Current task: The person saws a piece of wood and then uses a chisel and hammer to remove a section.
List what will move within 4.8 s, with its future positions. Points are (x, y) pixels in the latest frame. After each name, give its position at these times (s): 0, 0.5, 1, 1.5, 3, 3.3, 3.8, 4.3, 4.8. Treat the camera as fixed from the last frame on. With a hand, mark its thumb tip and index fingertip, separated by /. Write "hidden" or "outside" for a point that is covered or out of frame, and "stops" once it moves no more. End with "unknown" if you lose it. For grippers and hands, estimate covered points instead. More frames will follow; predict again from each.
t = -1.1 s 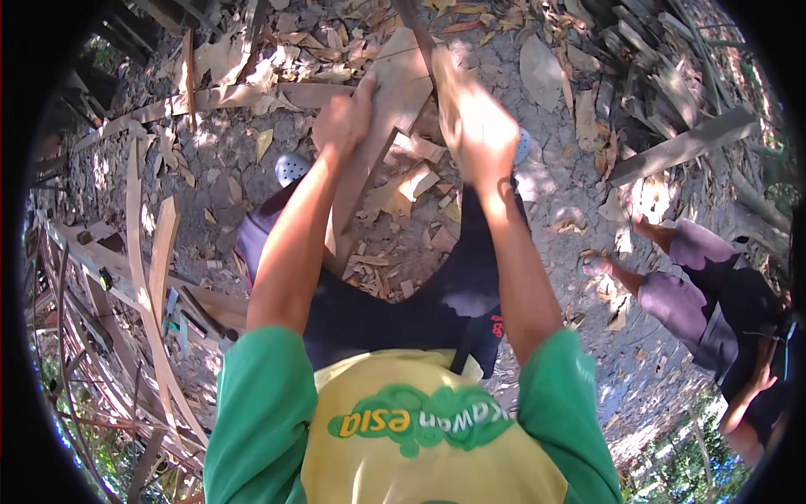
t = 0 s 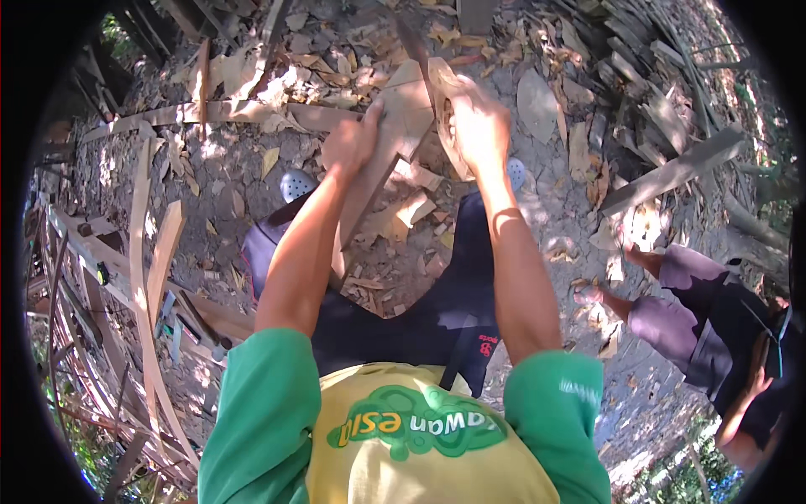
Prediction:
hand saw with wooden handle: (436, 83) (434, 82) (466, 101) (460, 71) (503, 131) (353, 202) (231, 319) (292, 384) (295, 389)
left hand: (377, 97)/(356, 123) (378, 102)/(360, 122) (390, 110)/(370, 128) (398, 111)/(368, 122) (281, 256)/(288, 244) (249, 290)/(260, 284) (188, 372)/(193, 368) (165, 362)/(166, 361) (170, 310)/(168, 306)
right hand: (463, 132)/(461, 118) (464, 140)/(464, 128) (497, 172)/(501, 165) (513, 94)/(511, 88) (560, 188)/(570, 147) (483, 391)/(486, 215) (275, 400)/(243, 395) (310, 397)/(300, 411) (227, 349)/(213, 348)

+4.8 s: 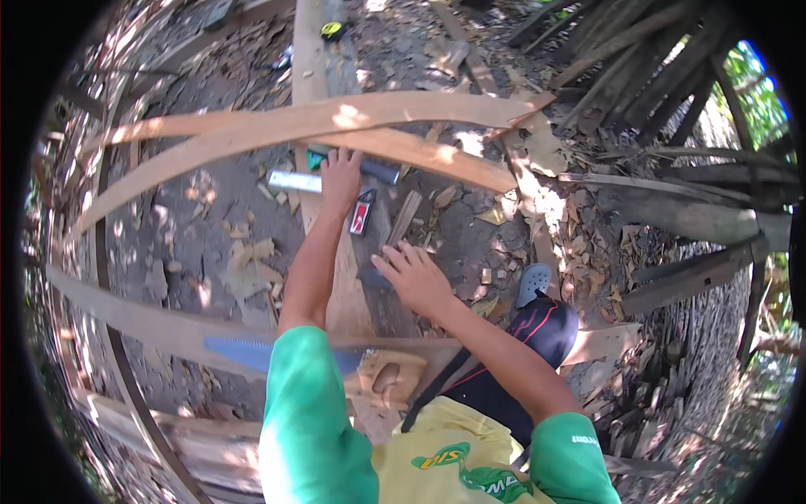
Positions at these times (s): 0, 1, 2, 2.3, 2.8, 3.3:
hammer with wooden handle: (398, 229) (609, 392) (592, 403) (589, 403) (612, 385) (677, 384)
chisel with yellow-black handle: (368, 166) (428, 183) (691, 331) (677, 331) (652, 340) (653, 340)
left hand: (357, 164)/(357, 158) (433, 163)/(442, 162) (687, 333)/(680, 334) (676, 336)/(669, 336) (649, 346)/(644, 345) (651, 349)/(645, 343)
right hand: (391, 287)/(379, 265) (616, 373)/(611, 372) (586, 393)/(581, 395) (580, 395)/(576, 397) (600, 378)/(597, 379) (689, 372)/(686, 373)

